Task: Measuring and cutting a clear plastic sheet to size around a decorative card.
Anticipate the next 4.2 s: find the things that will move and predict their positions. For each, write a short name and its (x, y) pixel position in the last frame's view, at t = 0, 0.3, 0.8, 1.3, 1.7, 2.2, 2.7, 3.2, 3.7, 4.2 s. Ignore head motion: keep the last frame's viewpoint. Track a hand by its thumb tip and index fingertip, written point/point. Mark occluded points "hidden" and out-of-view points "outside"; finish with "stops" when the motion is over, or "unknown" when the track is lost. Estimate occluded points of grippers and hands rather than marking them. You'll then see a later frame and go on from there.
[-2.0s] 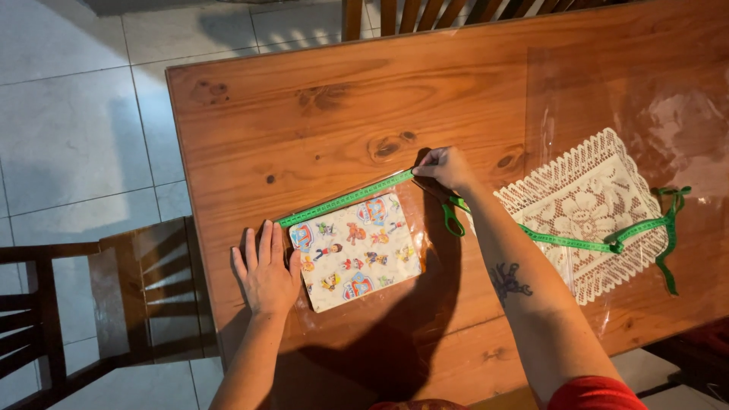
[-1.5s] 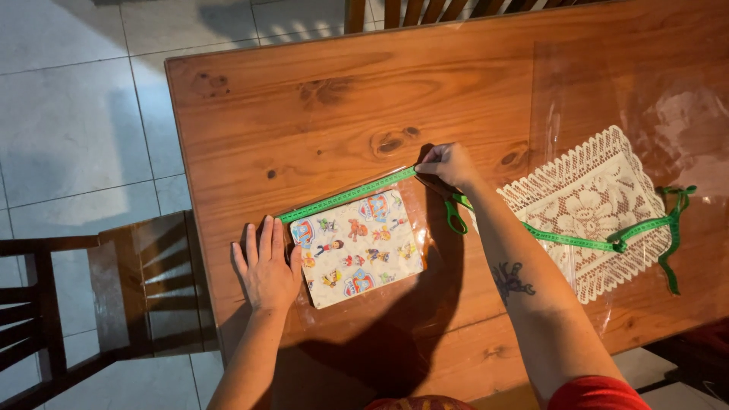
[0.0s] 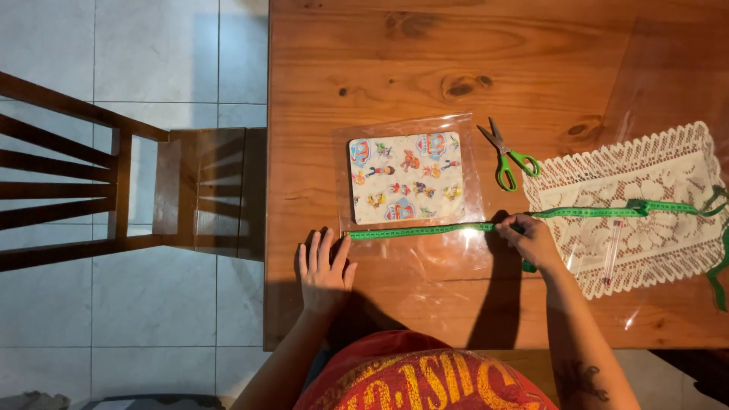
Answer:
green measuring tape: (540, 214) (541, 214) (561, 203) (567, 201) (570, 201) (571, 201) (562, 205) (565, 205) (560, 206) (596, 229)
left hand: (356, 261)/(349, 238) (356, 259)/(347, 235) (355, 260)/(346, 236) (352, 257)/(344, 234) (351, 256)/(345, 234) (351, 255)/(343, 232) (355, 259)/(345, 235) (355, 262)/(345, 235) (354, 260)/(339, 235) (324, 256)/(322, 238)
right hand: (499, 229)/(498, 231) (498, 227)/(500, 229) (496, 219)/(500, 217) (490, 216)/(500, 223) (490, 215)/(501, 223) (490, 214)/(499, 222) (494, 219)/(500, 219) (491, 219)/(497, 221) (503, 225)/(507, 224) (601, 244)/(604, 241)

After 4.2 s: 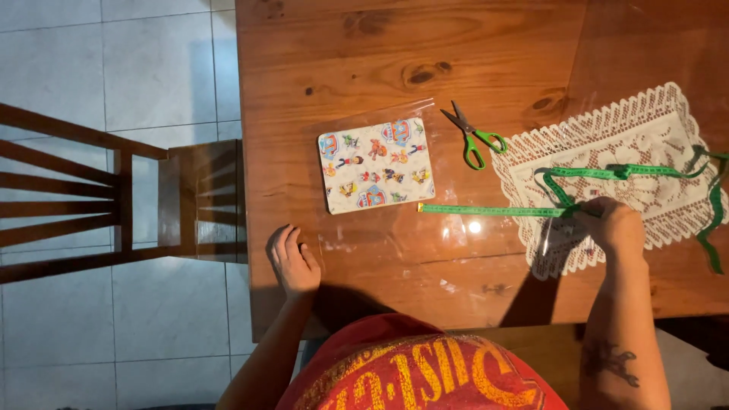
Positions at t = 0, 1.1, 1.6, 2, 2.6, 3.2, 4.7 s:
green-handled scissors: (470, 134) (475, 133) (431, 275) (338, 335) (325, 313) (327, 309) (330, 306)
left hand: (300, 246)/(296, 229) (326, 264)/(330, 267) (328, 270)/(331, 270) (327, 271)/(326, 277) stops
right hand: (578, 215)/(582, 212) (478, 159)/(496, 147) (426, 265)/(429, 274) (330, 338)/(336, 374) (314, 316)/(322, 338) (316, 313)/(326, 334) (321, 311)/(335, 334)

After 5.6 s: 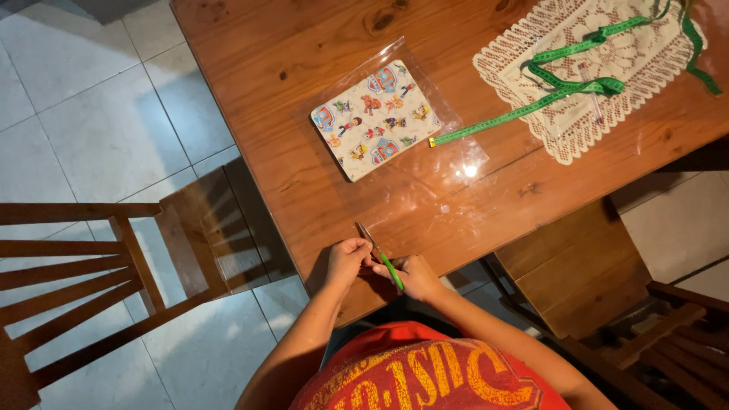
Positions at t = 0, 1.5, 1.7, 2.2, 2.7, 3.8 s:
green-handled scissors: (383, 257) (370, 239) (366, 233) (362, 227) (360, 224) (352, 211)
left hand: (371, 246)/(373, 248) (364, 254)/(370, 253) (363, 253)/(368, 254) (364, 257)/(368, 257) (365, 258)/(369, 260) (369, 256)/(370, 265)
right hand: (373, 267)/(394, 284) (364, 247)/(379, 266) (359, 238)/(375, 260) (351, 233)/(370, 256) (351, 228)/(372, 250) (350, 215)/(364, 237)

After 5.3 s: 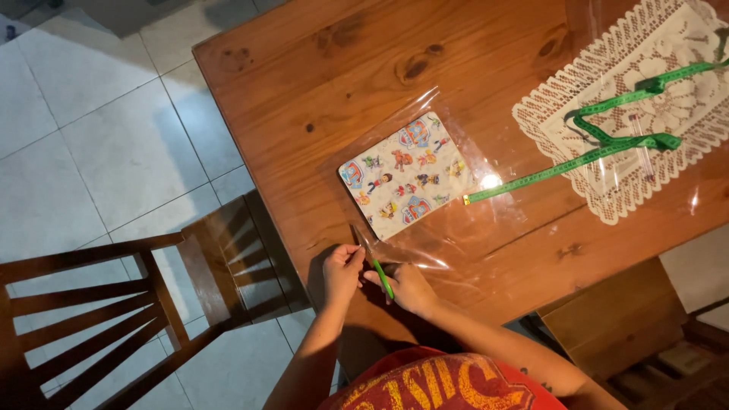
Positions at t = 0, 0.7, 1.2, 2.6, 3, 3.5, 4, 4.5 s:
green-handled scissors: (376, 265) (370, 260) (369, 255) (365, 248) (362, 242) (358, 237) (356, 232) (354, 226)
left hand: (363, 250)/(363, 252) (361, 254)/(363, 254) (357, 256)/(360, 255) (351, 230)/(354, 232) (348, 230)/(351, 231) (348, 231)/(352, 233) (347, 235)/(351, 234) (344, 239)/(347, 233)
right hand: (366, 278)/(384, 296) (365, 268)/(378, 289) (366, 261)/(380, 283) (347, 254)/(368, 277) (355, 254)/(366, 274) (350, 246)/(364, 267) (352, 244)/(363, 263) (350, 237)/(362, 256)

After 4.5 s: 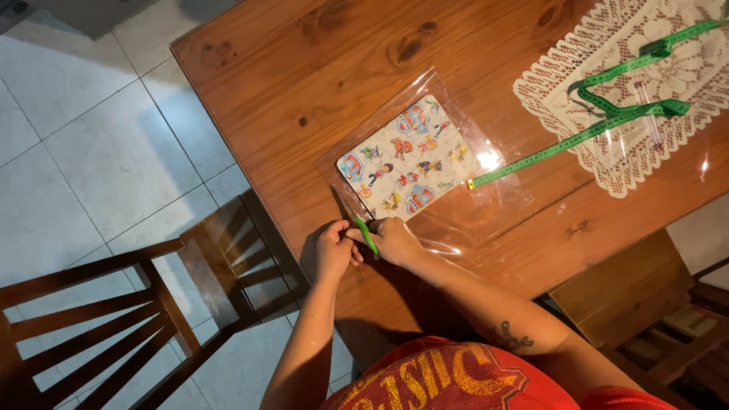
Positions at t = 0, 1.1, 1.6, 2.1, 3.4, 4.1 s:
green-handled scissors: (359, 221) (351, 210) (348, 204) (344, 197) (417, 301) (561, 96)
left hand: (349, 234)/(351, 227) (351, 235)/(357, 239) (352, 235)/(358, 240) (353, 235)/(359, 238) (281, 362)/(280, 359) (391, 270)/(378, 266)
right hand: (356, 233)/(369, 251) (348, 221)/(365, 241) (345, 215)/(365, 233) (344, 210)/(359, 227) (427, 321)/(428, 287) (580, 116)/(592, 88)

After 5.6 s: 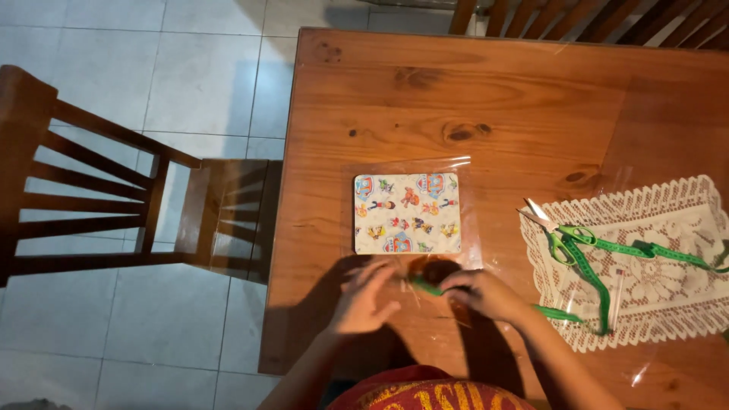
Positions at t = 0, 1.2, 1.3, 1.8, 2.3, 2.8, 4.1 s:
green measuring tape: (569, 315) (559, 255) (559, 254) (564, 252) (514, 221) (517, 227) (515, 269)
left hand: (397, 303)/(394, 267) (354, 187)/(349, 171) (355, 187)/(349, 171) (356, 185)/(350, 170) (352, 187)/(350, 171) (351, 185)/(351, 168) (403, 295)/(415, 284)
right hand: (448, 297)/(439, 290) (370, 169)/(375, 169) (370, 170)/(375, 170) (395, 168)/(401, 169) (476, 167)/(483, 169) (476, 165)/(480, 166) (443, 295)/(439, 298)

